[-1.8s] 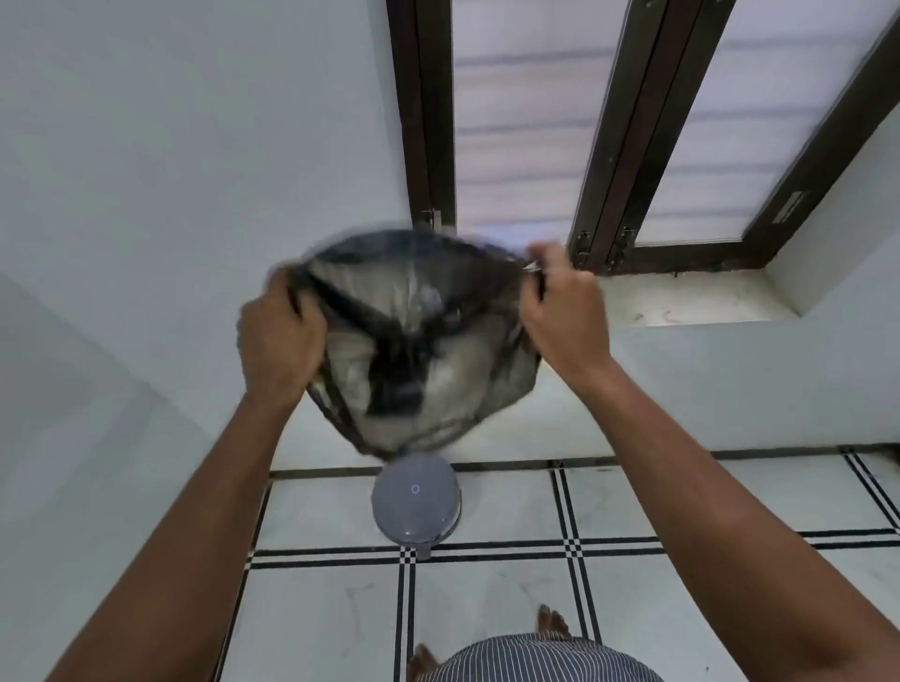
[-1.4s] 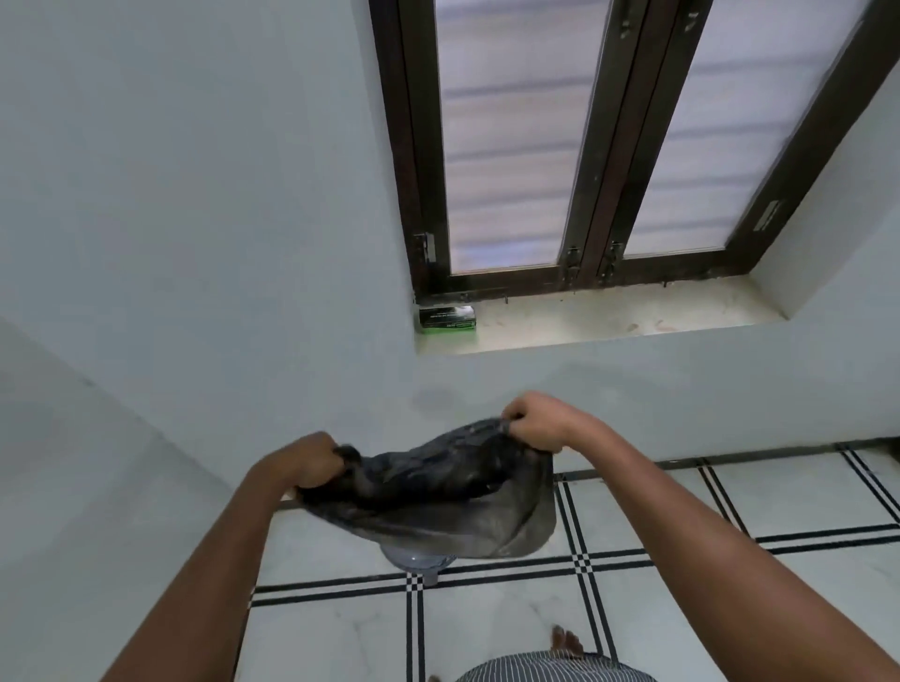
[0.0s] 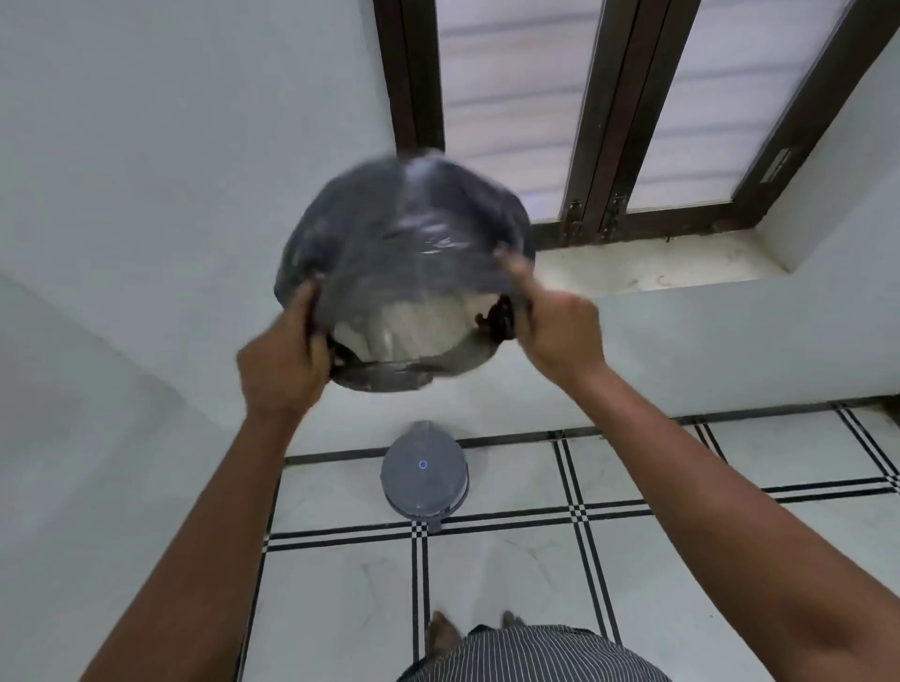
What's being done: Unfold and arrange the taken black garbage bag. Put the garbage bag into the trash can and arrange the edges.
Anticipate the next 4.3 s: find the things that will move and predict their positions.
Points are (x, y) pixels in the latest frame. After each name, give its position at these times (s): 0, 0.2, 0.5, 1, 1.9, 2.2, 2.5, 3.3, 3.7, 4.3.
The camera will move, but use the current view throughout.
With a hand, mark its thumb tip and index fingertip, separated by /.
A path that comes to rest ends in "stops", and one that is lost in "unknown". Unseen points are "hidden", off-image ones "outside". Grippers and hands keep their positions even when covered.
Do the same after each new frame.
black garbage bag: (405, 267) (446, 458) (452, 465) (459, 410) (429, 447) (422, 470) (409, 460) (412, 451) (414, 460) (415, 448)
left hand: (306, 327)/(301, 283) (353, 471)/(350, 484) (362, 406)/(371, 417) (365, 381)/(369, 390) (382, 449)/(385, 466) (389, 482)/(393, 493) (379, 472)/(385, 481) (380, 450)/(382, 456) (391, 461)/(387, 467) (375, 434)/(384, 439)
right hand: (523, 292)/(510, 255) (546, 439)/(547, 457) (549, 400)/(543, 407) (551, 360)/(542, 370) (474, 423)/(464, 432) (458, 445)/(447, 451) (442, 443)/(434, 442) (443, 449)/(441, 451) (440, 466)/(441, 471) (453, 426)/(454, 439)

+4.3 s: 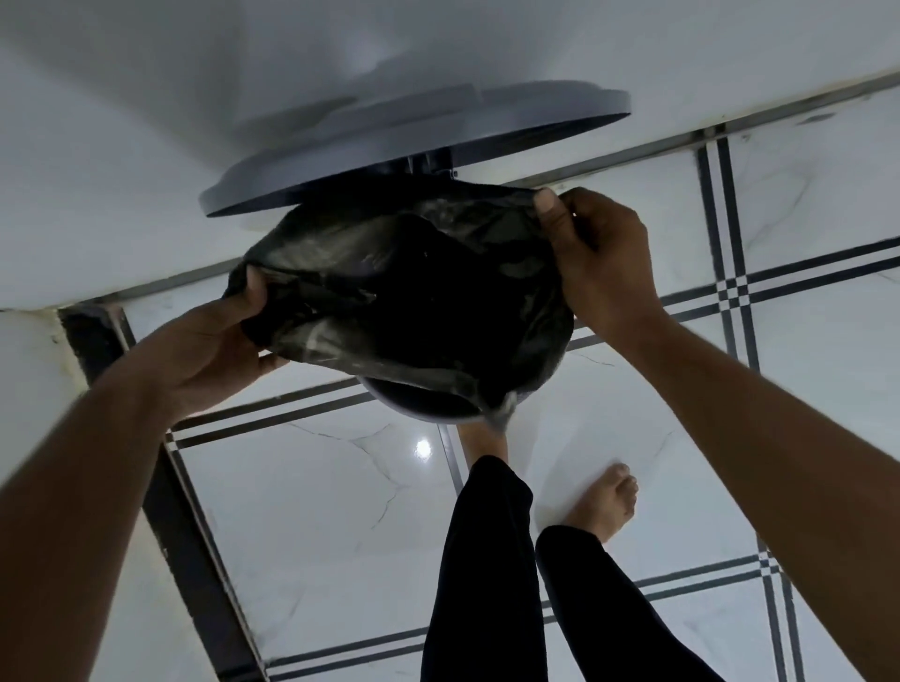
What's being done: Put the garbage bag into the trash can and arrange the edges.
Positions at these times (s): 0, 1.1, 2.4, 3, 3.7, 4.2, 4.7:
black garbage bag: (415, 288) (440, 291) (455, 302) (453, 304) (455, 301) stops
left hand: (264, 266)/(303, 266) (336, 366)/(343, 369) (437, 410)/(414, 442) (405, 428)/(407, 419) (368, 413)/(373, 406) (478, 308)/(447, 285) (472, 326)/(460, 320)
right hand: (540, 191)/(550, 244) (558, 261)/(569, 291) (576, 369)/(582, 367) (594, 354)/(586, 344) (547, 343)/(562, 369) (566, 302)/(575, 338) (560, 302)/(576, 339)

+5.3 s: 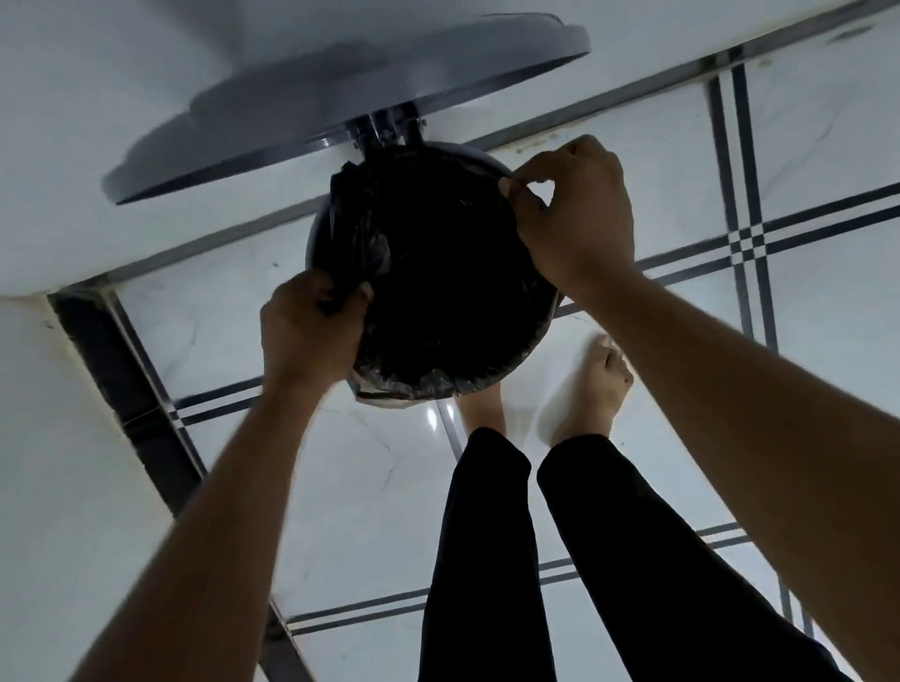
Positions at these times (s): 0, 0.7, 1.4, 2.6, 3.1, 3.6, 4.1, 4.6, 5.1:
black garbage bag: (436, 274) (433, 264) (430, 272) (431, 257) (427, 251) (423, 257) (440, 336) (444, 355) (435, 327)
left hand: (374, 288)/(344, 306) (320, 273)/(335, 270) (346, 377)/(362, 367) (472, 284)/(448, 275) (464, 286)/(432, 270) (477, 291)/(467, 289) (415, 369)/(412, 361) (337, 364)/(388, 348) (346, 368)/(393, 353)
right hand: (513, 180)/(516, 175) (526, 162)/(531, 188) (557, 237)/(550, 284) (549, 269)/(546, 286) (549, 270)/(543, 298) (552, 268)/(542, 305) (566, 267)/(539, 304) (560, 288)/(524, 298) (535, 301)/(520, 319)

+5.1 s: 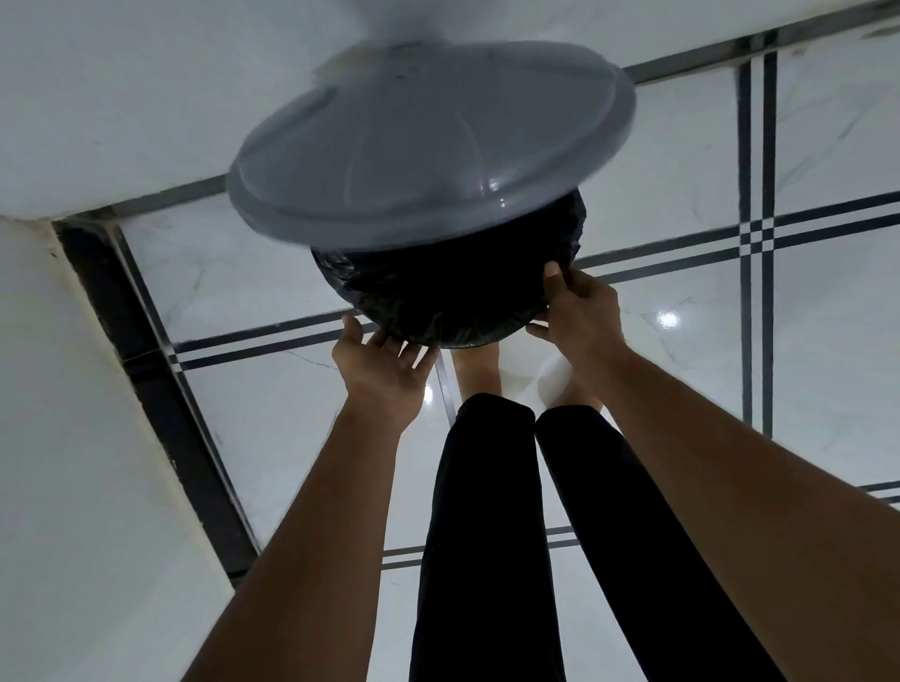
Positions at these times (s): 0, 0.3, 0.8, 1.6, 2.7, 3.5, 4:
black garbage bag: (450, 281) (460, 220) (469, 250) (455, 253) (453, 245) stops
left hand: (359, 314)/(405, 306) (384, 299)/(407, 295) (404, 336)/(427, 329) (356, 328)/(369, 340) (348, 151)/(365, 188) (325, 222)/(328, 252) (342, 301)/(396, 312)
right hand: (551, 263)/(535, 280) (559, 278)/(545, 301) (573, 286)/(559, 311) (578, 223)/(592, 222) (521, 135)/(518, 160) (595, 173)/(597, 189) (614, 231)/(590, 271)

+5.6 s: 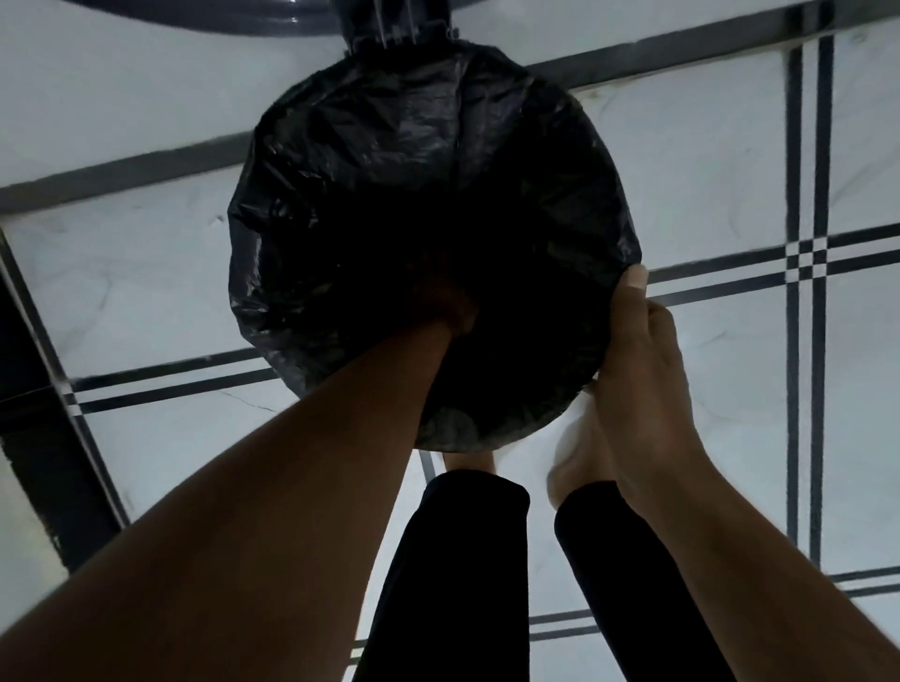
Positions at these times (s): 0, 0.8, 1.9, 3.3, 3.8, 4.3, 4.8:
black garbage bag: (433, 239) (432, 256) (412, 210) (424, 253) (430, 260) (421, 256) (417, 249)
left hand: (471, 295)/(442, 254) (472, 361)/(449, 348) (463, 280)/(455, 312) (216, 241)/(252, 268) (209, 272)/(273, 310) (232, 67)/(307, 174) (235, 196)/(232, 210)
right hand: (649, 268)/(595, 306) (651, 240)/(592, 330) (542, 212)/(560, 153) (646, 118)/(622, 187) (665, 189)/(630, 244) (490, 35)/(485, 83) (600, 130)/(583, 155)

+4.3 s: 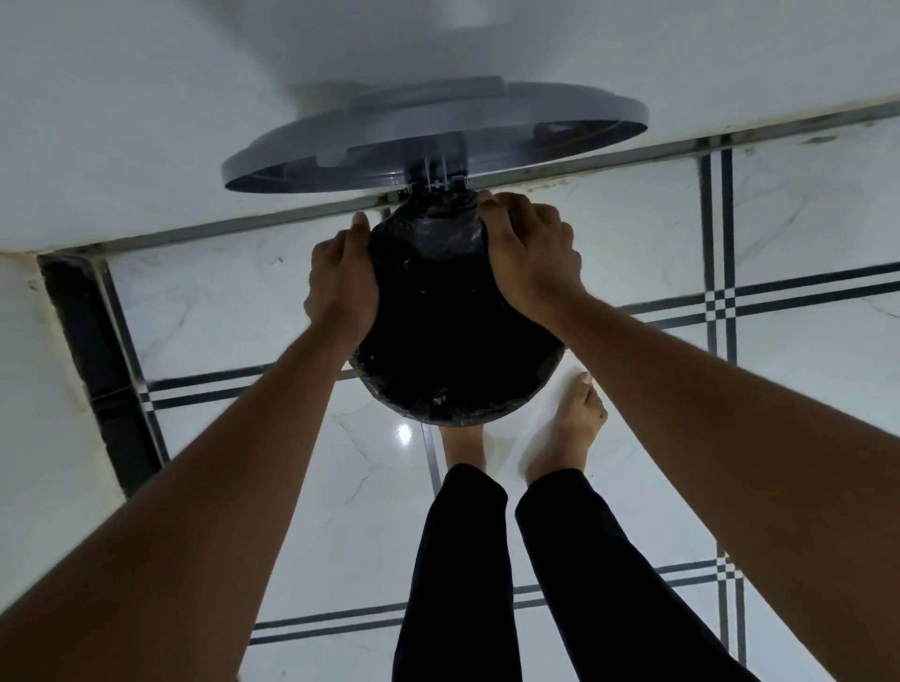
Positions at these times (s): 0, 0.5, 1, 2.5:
black garbage bag: (450, 309) (451, 309) (499, 334) hidden
grey trash can lid: (436, 135) (436, 135) (436, 135) (456, 317)
left hand: (356, 210)/(379, 254) (347, 274)/(336, 277) (333, 112)/(328, 81) (445, 326)/(392, 266)
right hand: (492, 197)/(488, 207) (546, 256)/(541, 261) outside (485, 315)/(525, 268)

